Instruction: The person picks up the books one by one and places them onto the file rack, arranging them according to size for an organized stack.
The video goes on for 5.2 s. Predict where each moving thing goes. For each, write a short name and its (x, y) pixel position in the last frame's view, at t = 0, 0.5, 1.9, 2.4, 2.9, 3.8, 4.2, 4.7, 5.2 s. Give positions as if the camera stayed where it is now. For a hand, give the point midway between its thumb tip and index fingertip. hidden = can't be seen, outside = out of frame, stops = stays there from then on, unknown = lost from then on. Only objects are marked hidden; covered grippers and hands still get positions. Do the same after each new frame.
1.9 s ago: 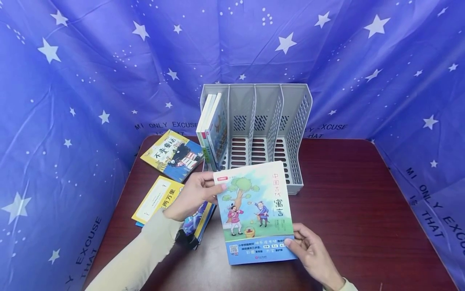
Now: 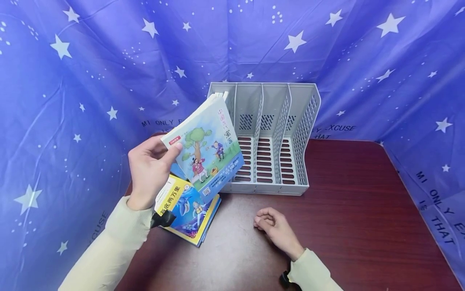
green and blue fables book: (205, 150) (201, 140) (224, 120) (227, 120) (224, 120) (225, 130) stops
yellow book with undersea cover: (183, 206) (183, 206) (183, 206) (183, 206) (184, 201) (204, 214) (213, 220) (230, 218) (210, 216)
left hand: (185, 141) (184, 136) (227, 126) (232, 125) (231, 128) (226, 160) (208, 177) (191, 173) (213, 202)
right hand: (262, 218) (247, 216) (224, 204) (226, 200) (225, 201) (239, 215) (254, 217) (274, 217) (261, 225)

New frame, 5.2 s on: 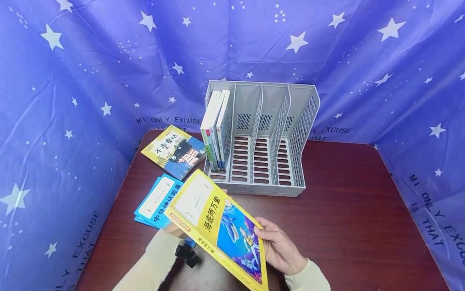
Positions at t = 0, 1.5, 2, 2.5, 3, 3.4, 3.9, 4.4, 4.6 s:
yellow book with undersea cover: (219, 226) (236, 229) (237, 226) (239, 223) (238, 219) (252, 189) (266, 147) (256, 135) (252, 135)
left hand: (212, 204) (227, 208) (224, 210) (224, 211) (223, 209) (199, 218) (184, 238) stops

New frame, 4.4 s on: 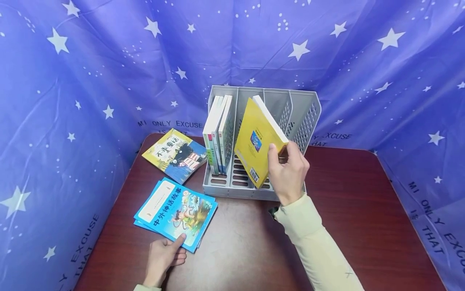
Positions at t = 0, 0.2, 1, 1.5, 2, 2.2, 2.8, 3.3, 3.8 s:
yellow book with undersea cover: (259, 141) (255, 141) (249, 132) (244, 132) (238, 132) (238, 133) (239, 134) stops
blue mythology book: (177, 213) (175, 212) (161, 208) (156, 201) (156, 199) (155, 199) (159, 197) (170, 197) (183, 199)
left hand: (188, 242) (185, 241) (167, 228) (161, 227) (160, 227) (160, 227) (162, 227) (169, 227) (179, 225)
right hand: (283, 147) (277, 145) (266, 128) (258, 131) (243, 138) (241, 139) (245, 143) (235, 166) (225, 206)

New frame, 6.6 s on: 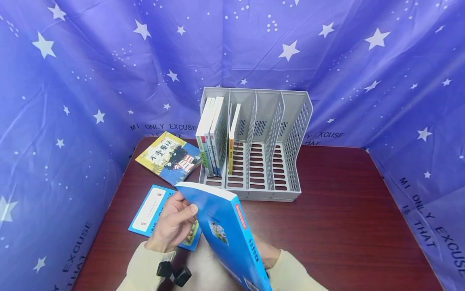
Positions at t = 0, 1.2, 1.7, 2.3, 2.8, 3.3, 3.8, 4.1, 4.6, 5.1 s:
blue mythology book: (225, 233) (223, 218) (222, 217) (251, 182) (266, 154) (257, 141) (248, 134) (244, 132) (240, 135) (238, 136)
left hand: (204, 199) (202, 201) (201, 203) (173, 202) (152, 211) (152, 221) (150, 224) (148, 222) (148, 220) (150, 217)
right hand: (230, 240) (263, 212) (256, 214) (283, 191) (296, 164) (280, 147) (262, 139) (254, 138) (250, 142) (245, 144)

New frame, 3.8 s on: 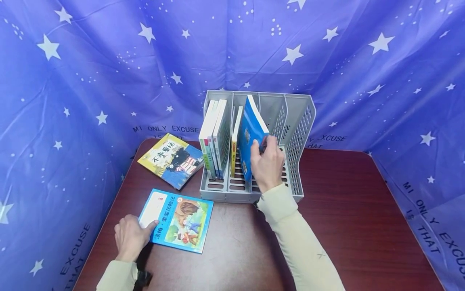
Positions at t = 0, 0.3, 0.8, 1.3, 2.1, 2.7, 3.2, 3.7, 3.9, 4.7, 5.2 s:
blue mythology book: (251, 137) (247, 135) (243, 137) (241, 138) (243, 142) stops
blue Tom Sawyer book: (174, 220) (174, 220) (176, 219) (176, 217) (176, 226) (206, 229) (212, 233) (220, 218) (217, 211) (221, 203) (223, 201)
left hand: (152, 226) (149, 224) (150, 222) (152, 219) (149, 220) (169, 213) (175, 211) (174, 191) (177, 196) (193, 196) (189, 198)
right hand: (265, 142) (257, 140) (253, 145) (248, 147) (243, 166) (231, 223) (235, 234) (241, 230) (244, 227) (234, 225) (228, 233)

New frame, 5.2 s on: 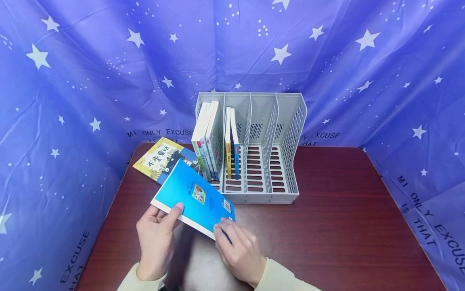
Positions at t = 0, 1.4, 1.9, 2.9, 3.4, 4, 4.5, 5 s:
blue Tom Sawyer book: (195, 200) (220, 222) (218, 222) (271, 163) (281, 140) (266, 136) (259, 134) (257, 134)
left hand: (183, 200) (201, 218) (200, 215) (175, 196) (174, 188) (173, 184) (170, 187) (170, 187)
right hand: (221, 234) (249, 205) (250, 217) (303, 171) (310, 146) (285, 142) (272, 140) (268, 140)

